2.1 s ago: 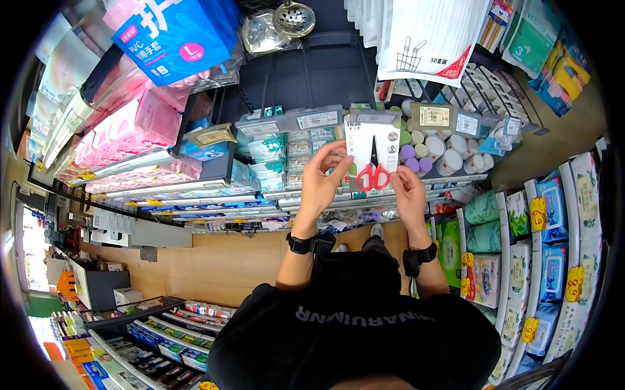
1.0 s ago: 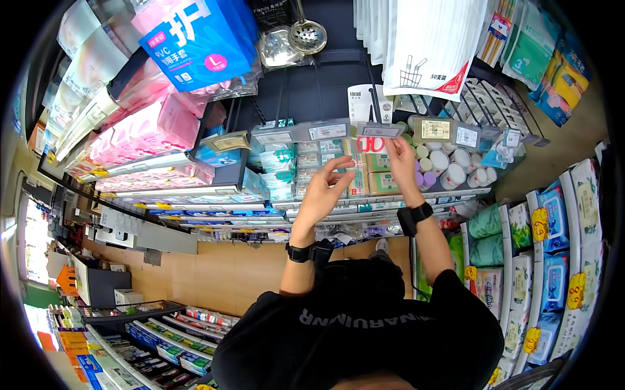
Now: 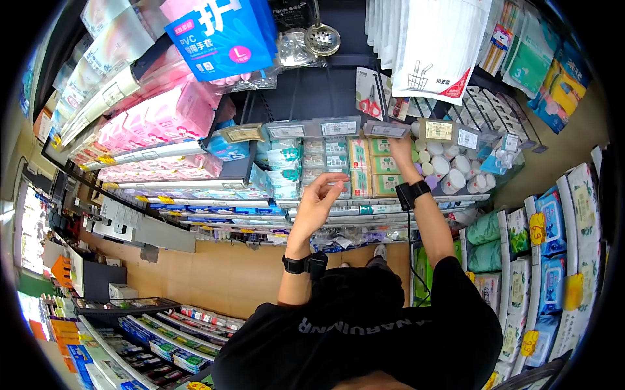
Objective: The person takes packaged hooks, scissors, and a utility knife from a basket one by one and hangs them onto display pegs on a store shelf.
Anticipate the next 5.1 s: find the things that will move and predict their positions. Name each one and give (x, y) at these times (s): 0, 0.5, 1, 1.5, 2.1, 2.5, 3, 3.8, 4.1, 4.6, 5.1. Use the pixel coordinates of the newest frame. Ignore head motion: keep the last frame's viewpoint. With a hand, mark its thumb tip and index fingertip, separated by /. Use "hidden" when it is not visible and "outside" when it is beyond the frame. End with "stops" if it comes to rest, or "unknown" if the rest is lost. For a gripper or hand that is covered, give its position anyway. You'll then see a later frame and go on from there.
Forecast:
left hand: (342, 184)/(345, 177) (394, 201)/(398, 198) (468, 283)/(471, 280) (475, 383)/(476, 381) outside outside outside outside outside outside outside
right hand: (389, 129)/(391, 125) (444, 212)/(439, 203) (486, 313)/(491, 301) outside outside outside outside unknown

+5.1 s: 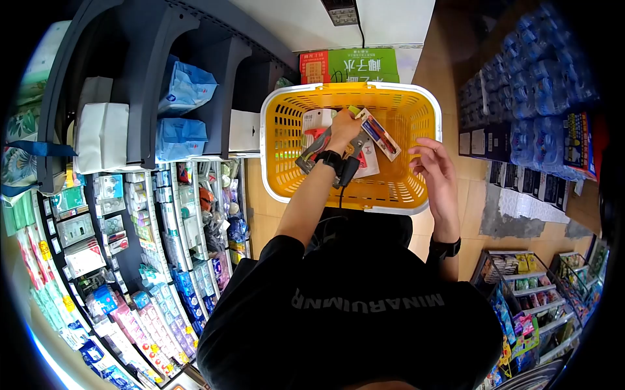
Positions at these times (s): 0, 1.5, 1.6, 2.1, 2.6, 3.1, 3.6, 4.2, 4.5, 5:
red utility knife on blue and white card: (378, 134) (366, 144) (362, 151) (357, 157) (341, 164) (337, 160) (339, 155) stops
left hand: (360, 119)/(352, 117) (333, 125)/(335, 126) (329, 127)/(332, 128) (310, 128)/(314, 125) (299, 149)/(297, 130) (316, 172)/(311, 130) (314, 167)/(319, 138) (307, 168)/(309, 154) (300, 168)/(304, 155) (300, 166)/(303, 156)
right hand: (427, 155)/(419, 142) (418, 159)/(407, 151) (415, 160)/(402, 154) (396, 166)/(357, 165) (368, 173)/(331, 165) (340, 195)/(344, 154) (357, 192)/(359, 161) (355, 200)/(351, 172) (350, 198)/(349, 166) (359, 182)/(331, 170)

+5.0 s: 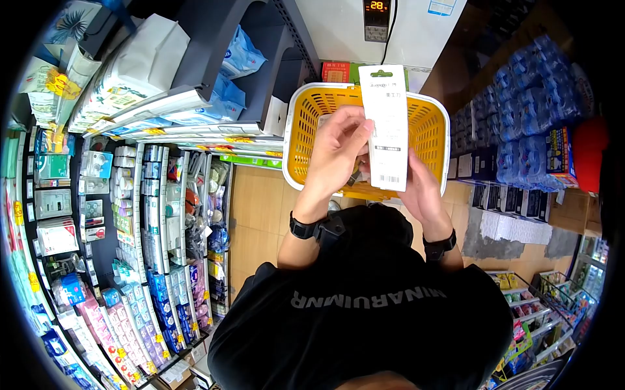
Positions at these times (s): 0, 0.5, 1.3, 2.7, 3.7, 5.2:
red utility knife on blue and white card: (386, 129) (392, 135) (368, 164) (177, 322) (129, 262) (99, 229)
left hand: (370, 124)/(370, 118) (386, 132)/(379, 103) (358, 163)/(363, 154) (163, 327)/(161, 321) (119, 266)/(119, 263) (90, 231)/(92, 230)
right hand: (409, 149)/(381, 141) (409, 159)/(390, 152) (384, 198)/(381, 181) (192, 320)/(190, 317) (137, 256)/(138, 256) (104, 228)/(104, 227)

